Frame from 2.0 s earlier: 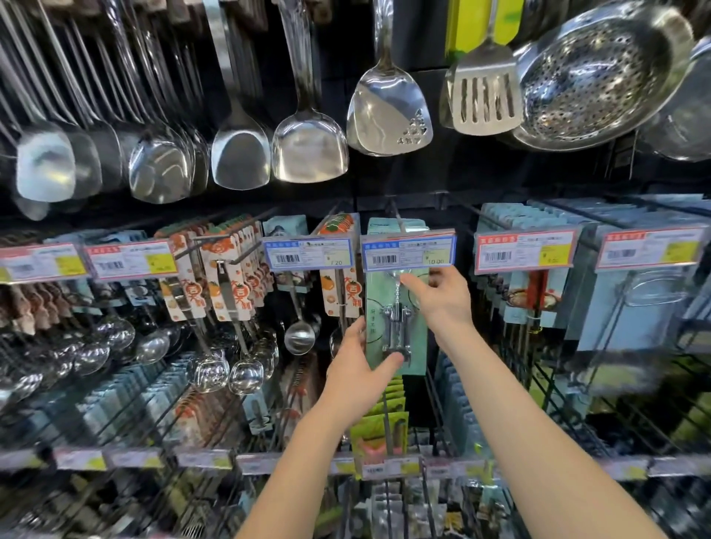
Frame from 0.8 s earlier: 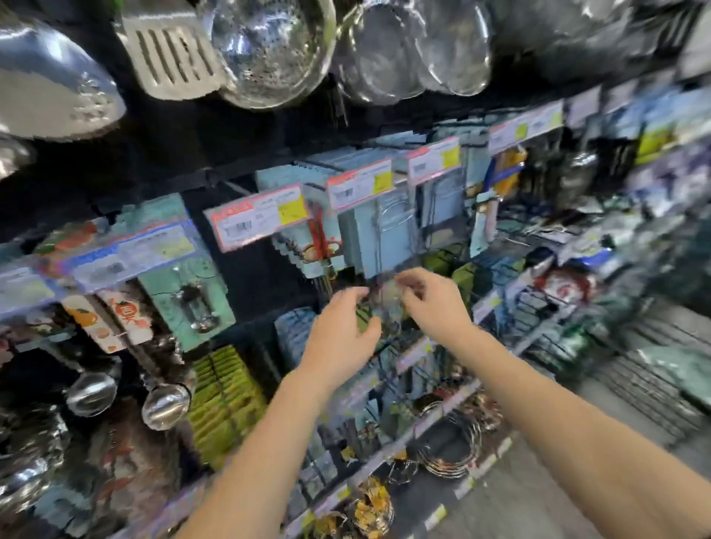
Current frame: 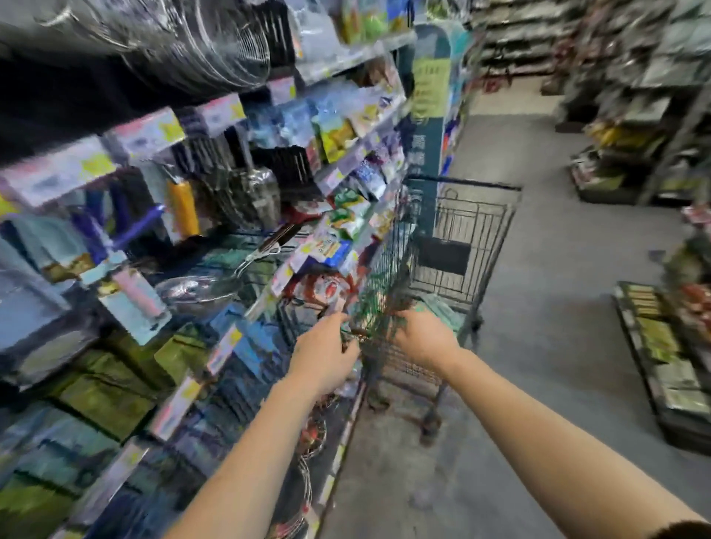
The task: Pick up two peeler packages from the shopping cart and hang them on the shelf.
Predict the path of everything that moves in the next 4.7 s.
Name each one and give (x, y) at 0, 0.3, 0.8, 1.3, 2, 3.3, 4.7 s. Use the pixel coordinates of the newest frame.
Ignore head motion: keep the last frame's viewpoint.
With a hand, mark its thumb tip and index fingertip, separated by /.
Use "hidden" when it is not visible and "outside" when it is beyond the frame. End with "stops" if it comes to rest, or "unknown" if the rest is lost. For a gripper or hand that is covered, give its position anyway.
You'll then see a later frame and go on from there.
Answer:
blue peeler in green package: (444, 310) (444, 310) (444, 310) (444, 310) (439, 311) (433, 243) (287, 468)
blue peeler in green package: hidden (425, 316) (425, 316) (425, 316) (427, 323) (393, 247) outside
left hand: (357, 335)/(349, 314) (381, 299)/(374, 286) (400, 275)/(394, 273) (417, 276)/(409, 281) (429, 321)/(414, 328) (396, 251)/(387, 246) outside
right hand: (399, 332)/(401, 324) (420, 308)/(420, 301) (431, 284)/(435, 285) (441, 280)/(443, 282) (428, 310)/(444, 308) (430, 243)/(433, 240) (262, 489)/(236, 457)

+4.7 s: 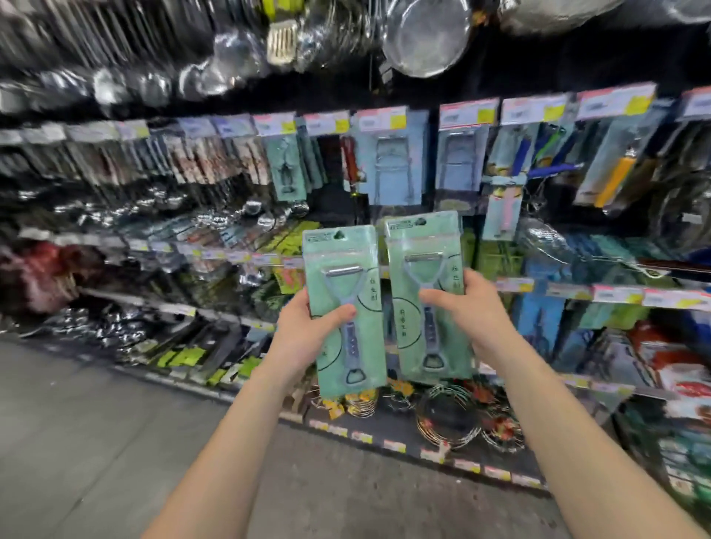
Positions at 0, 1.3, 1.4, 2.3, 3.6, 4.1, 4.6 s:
blue peeler in green package: (429, 298) (279, 183) (280, 182) (282, 177) (311, 173) (290, 113) (290, 113)
blue peeler in green package: (345, 311) (230, 218) (236, 213) (247, 200) (254, 202) (269, 190) (284, 179)
left hand: (353, 310)/(344, 293) (236, 215)/(232, 205) (240, 210)/(236, 201) (250, 199)/(248, 187) (259, 200)/(255, 188) (275, 194)/(268, 181) (281, 199)/(282, 198)
right hand: (417, 295)/(427, 278) (273, 178)/(286, 169) (275, 176)/(289, 165) (269, 167)/(293, 153) (297, 157)/(330, 155) (280, 160)/(285, 154) (287, 148)/(285, 143)

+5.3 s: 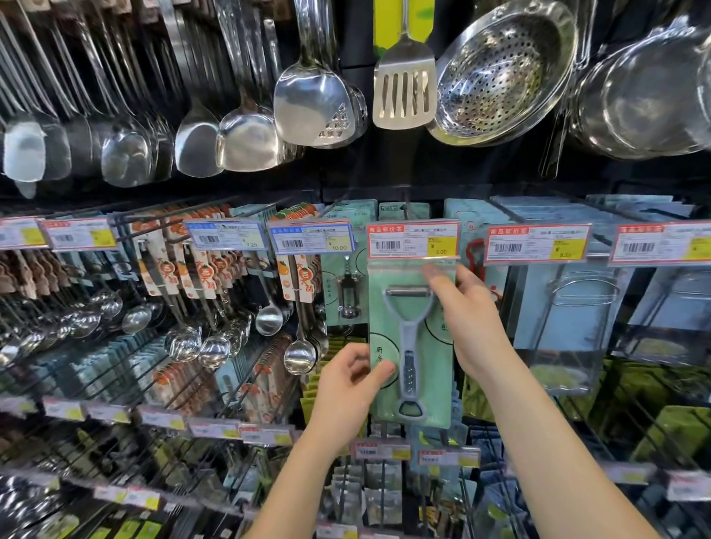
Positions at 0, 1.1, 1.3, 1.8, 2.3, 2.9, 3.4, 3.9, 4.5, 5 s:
blue peeler in green package: (411, 337) (410, 361) (409, 361) (405, 332) (405, 332) (404, 302) (402, 273) (402, 273) hidden hidden
left hand: (388, 364)/(384, 358) (389, 385)/(390, 390) (390, 380)/(381, 399) (386, 345)/(371, 366) (390, 342)/(383, 361) (383, 323)/(379, 324) (394, 339)/(386, 312) (589, 460)/(600, 427) outside outside
right hand: (424, 267)/(416, 260) (416, 258)/(408, 259) (414, 256)/(407, 255) (419, 252)/(418, 233) (413, 256)/(414, 244) (400, 274)/(413, 266) (413, 298)/(441, 296) (664, 494)/(673, 461) unknown

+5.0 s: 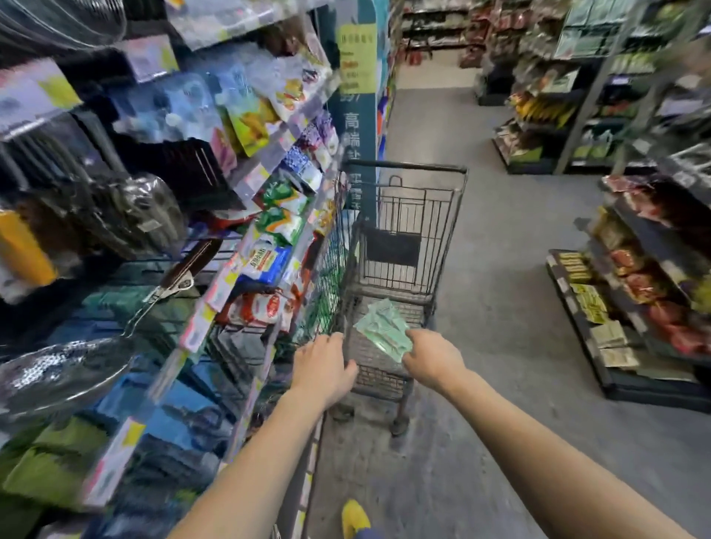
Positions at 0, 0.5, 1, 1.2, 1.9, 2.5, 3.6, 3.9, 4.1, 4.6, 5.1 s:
blue peeler in green package: (390, 322) (390, 322) (390, 322) (390, 322) (388, 319) (389, 298) (376, 224) (355, 243) (329, 299) outside hidden
pale green peeler in green package: (380, 335) (380, 335) (380, 335) (380, 335) (381, 335) (367, 313) (349, 244) (332, 299) (320, 401) hidden hidden
left hand: (353, 359)/(338, 337) (357, 293)/(350, 285) (370, 282)/(357, 284) (369, 292)/(358, 298) (378, 325)/(358, 338) (366, 302)/(360, 307) (330, 242)/(329, 241) (303, 303)/(303, 299) (282, 423)/(279, 407) unknown
right hand: (409, 354)/(406, 341) (387, 293)/(389, 291) (394, 273)/(393, 275) (392, 281)/(393, 283) (381, 314)/(394, 313) (384, 294)/(389, 291) (375, 215)/(368, 218) (343, 231)/(340, 234) (309, 279)/(301, 285) outside unknown

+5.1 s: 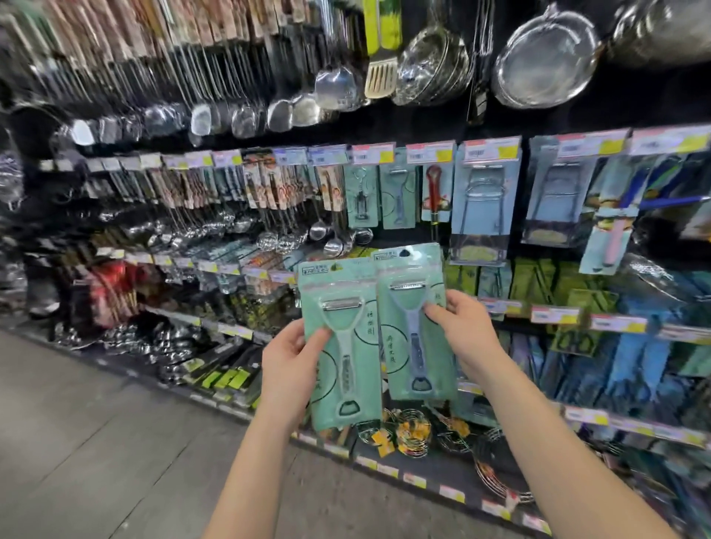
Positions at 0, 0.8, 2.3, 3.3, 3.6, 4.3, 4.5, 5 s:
blue peeler in green package: (414, 323) (377, 221) (384, 211) (384, 148) stops
pale green peeler in green package: (342, 345) (325, 249) (335, 229) (365, 213) (366, 210) (370, 209) (368, 210) (374, 206)
left hand: (326, 329)/(333, 324) (315, 247)/(320, 243) (332, 225)/(337, 221) (359, 223)/(363, 225) (361, 233)/(363, 232) (364, 235)/(368, 230) stops
right hand: (423, 304)/(419, 298) (383, 207)/(380, 207) (389, 188)/(405, 190) (373, 205)/(380, 192) (374, 202)/(381, 187) (377, 201)/(389, 181) (377, 200)/(384, 180) (375, 188)/(393, 174)

